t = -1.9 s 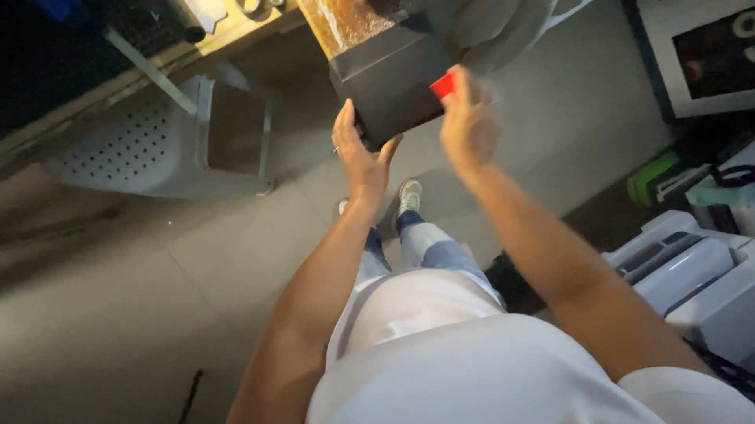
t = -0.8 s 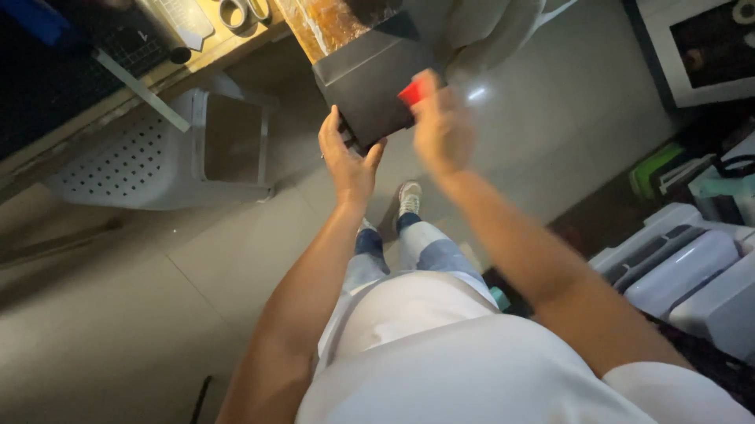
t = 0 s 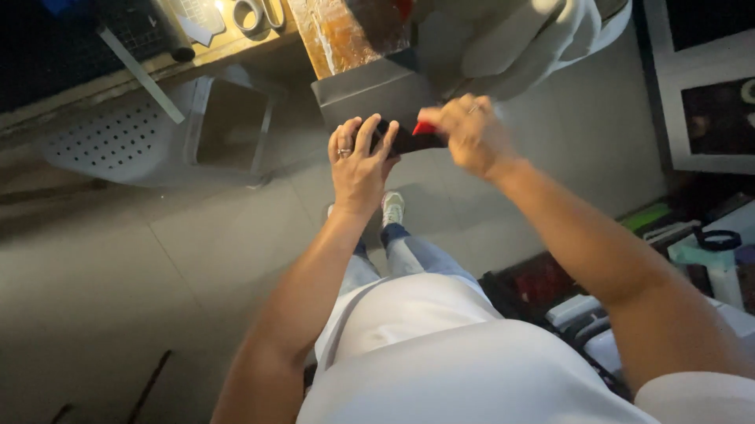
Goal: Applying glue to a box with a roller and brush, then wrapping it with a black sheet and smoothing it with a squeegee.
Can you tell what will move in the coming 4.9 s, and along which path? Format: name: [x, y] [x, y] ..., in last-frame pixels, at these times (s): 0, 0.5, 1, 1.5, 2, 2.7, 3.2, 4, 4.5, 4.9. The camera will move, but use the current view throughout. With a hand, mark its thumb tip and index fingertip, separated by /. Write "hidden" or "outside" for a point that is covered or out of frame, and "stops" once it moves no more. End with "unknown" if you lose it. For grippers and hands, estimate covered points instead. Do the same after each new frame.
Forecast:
box partly wrapped in black sheet: [380, 106] [379, 106] [381, 107] [381, 111] [378, 115] stops
red squeegee: [426, 127] [421, 131] [406, 85] [398, 67] [369, 80] [319, 102] [398, 109] [389, 98] [381, 146] [379, 152]
left hand: [397, 159]/[397, 125] [397, 157]/[398, 126] [396, 155]/[397, 129] [400, 159]/[347, 111] [401, 157]/[319, 117] [402, 161]/[314, 123] [400, 156]/[311, 130] [400, 158]/[310, 137] stops
right hand: [445, 126]/[426, 107] [436, 123]/[419, 118] [425, 88]/[408, 78] [404, 66]/[394, 57] [385, 77]/[367, 72] [335, 97]/[317, 93] [417, 111]/[404, 103] [408, 101]/[396, 100] [408, 132]/[388, 127] [396, 138]/[381, 131]

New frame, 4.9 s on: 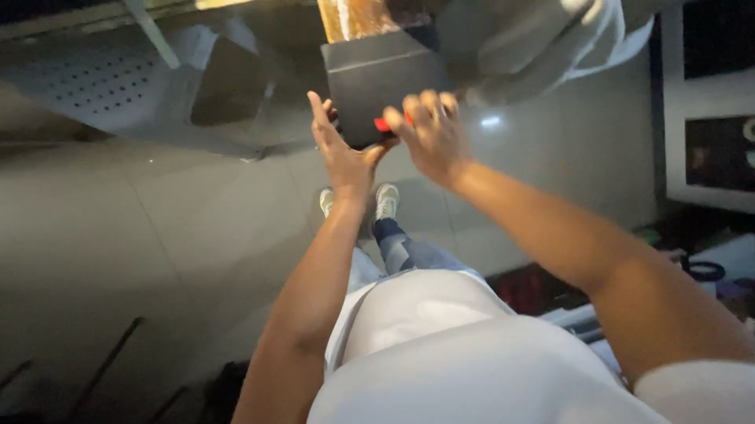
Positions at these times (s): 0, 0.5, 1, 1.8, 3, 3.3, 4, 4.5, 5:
red squeegee: [387, 122] [381, 114] [365, 64] [342, 63] [401, 64] [409, 93] [434, 51] [409, 48] [407, 44]
left hand: [399, 134]/[309, 93] [399, 136]/[314, 95] [389, 137]/[312, 95] [378, 138]/[312, 94] [388, 137]/[315, 88] [387, 138]/[313, 86] [386, 134]/[315, 84] [387, 135]/[320, 80] [389, 137]/[319, 77]
right hand: [406, 111]/[392, 100] [402, 111]/[384, 106] [388, 76]/[373, 67] [357, 76]/[350, 68] [420, 71]/[411, 61] [437, 86]/[418, 81] [433, 66]/[447, 24] [421, 63]/[427, 21] [436, 59]/[414, 41]

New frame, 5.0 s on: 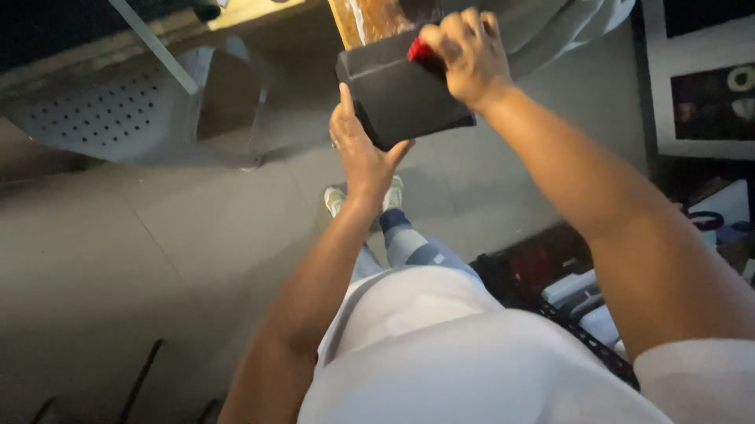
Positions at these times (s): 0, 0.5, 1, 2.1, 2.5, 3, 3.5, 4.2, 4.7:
red squeegee: [421, 51] [422, 57] [460, 10] [401, 89] [387, 79] [375, 123] [450, 49] [390, 55] [442, 83]
left hand: [412, 144]/[341, 95] [419, 142]/[339, 96] [420, 142]/[337, 97] [415, 145]/[332, 100] [413, 147]/[331, 104] [409, 145]/[331, 106] [404, 150]/[344, 106] [395, 150]/[343, 106] [397, 148]/[345, 106]
right hand: [451, 61]/[429, 47] [436, 60]/[422, 48] [481, 30]/[459, 0] [418, 82]/[402, 66] [401, 79]/[387, 67] [390, 105]/[373, 95] [438, 70]/[457, 37] [399, 73]/[413, 39] [434, 103]/[455, 72]

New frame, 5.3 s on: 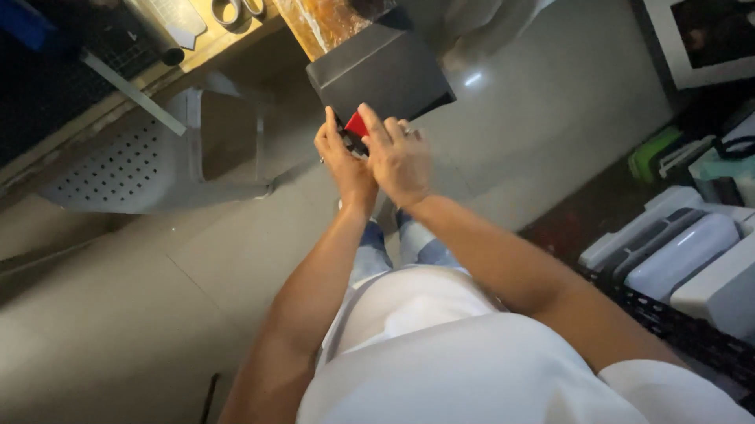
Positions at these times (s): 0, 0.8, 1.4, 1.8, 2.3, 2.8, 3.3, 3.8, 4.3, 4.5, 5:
box partly wrapped in black sheet: [380, 77] [381, 77] [382, 75] [383, 67] [382, 60] [386, 70] [381, 83] [400, 86] [390, 76] [390, 77] [378, 92]
red squeegee: [357, 125] [354, 126] [474, 61] [441, 78] [428, 93] [387, 42] outside stops
left hand: [381, 141]/[324, 111] [374, 147]/[325, 112] [383, 138]/[321, 108] [415, 122]/[410, 96] [413, 103]/[420, 90] [400, 113]/[401, 100] [382, 117]/[333, 104] [379, 113]/[347, 93] [396, 108]/[347, 86] [430, 109]/[378, 72] [422, 102]/[431, 73]
right hand: [374, 133]/[375, 102] [378, 135]/[375, 104] [469, 82]/[475, 48] [465, 73]/[449, 62] [455, 67]/[433, 66] unknown

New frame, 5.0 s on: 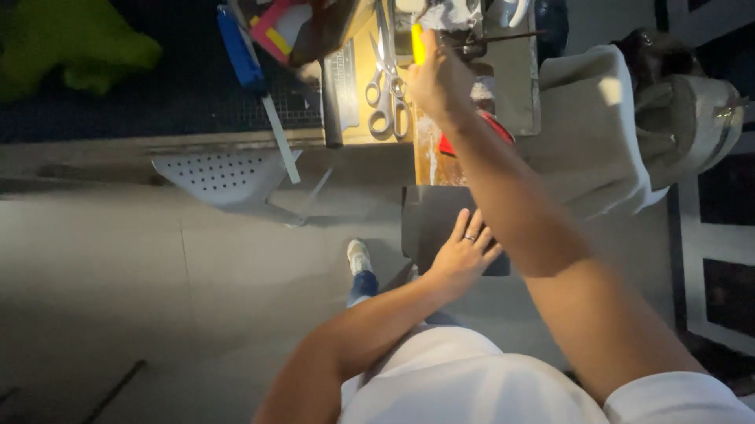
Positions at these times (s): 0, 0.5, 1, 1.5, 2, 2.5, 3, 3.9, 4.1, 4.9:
box partly wrapped in black sheet: [454, 231] [450, 229] [449, 226] [445, 225] [451, 230] [469, 247] [443, 236] [447, 235] [446, 227] [447, 225]
yellow-handled glue roller: [418, 41] [445, 15] outside [431, 16] [453, 39] [664, 220] [526, 312] [455, 281] [449, 286] [450, 288]
left hand: [484, 258]/[502, 242] [479, 263]/[509, 240] [477, 264]/[507, 242] [472, 265]/[506, 241] [494, 260]/[511, 242] [476, 272]/[480, 232] [438, 284]/[414, 253] [453, 266]/[433, 248] [448, 261]/[425, 243] [446, 259]/[425, 247]
right hand: [431, 60]/[432, 29] [447, 26]/[455, 24] [429, 9]/[431, 14] [451, 5]/[448, 20] [467, 39]/[467, 47] [657, 247]/[672, 231] [530, 338]/[539, 315] [457, 306]/[462, 282] [452, 311]/[457, 286] [454, 312]/[455, 286]

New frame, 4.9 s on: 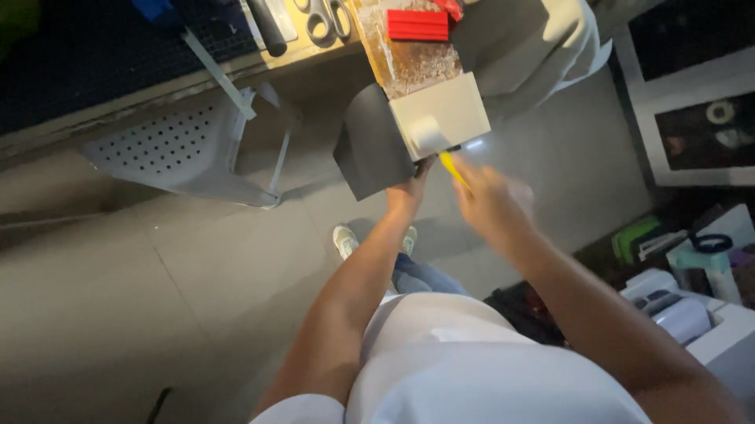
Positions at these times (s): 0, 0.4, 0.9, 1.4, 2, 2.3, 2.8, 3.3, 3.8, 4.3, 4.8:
yellow-handled glue roller: [447, 160] [472, 160] [494, 151] [495, 128] [534, 153] [520, 157] [516, 158] [508, 139] [496, 118] [531, 155] [539, 77]
left hand: [432, 154]/[408, 154] [432, 146]/[403, 141] [437, 155]/[410, 150] [441, 154]/[412, 145] [443, 156]/[404, 139] [444, 156]/[406, 136] [443, 156]/[404, 140] [436, 155]/[401, 144] [436, 155]/[402, 144] [437, 158]/[408, 143] [437, 156]/[408, 141]
right hand: [458, 182]/[451, 156] [482, 180]/[478, 155] [501, 174]/[500, 149] [507, 157]/[505, 132] [545, 179]/[543, 154] [533, 184]/[529, 156] [524, 179]/[521, 153] [519, 166]/[515, 139] [510, 147]/[507, 122] [545, 184]/[541, 157] [563, 86]/[547, 63]

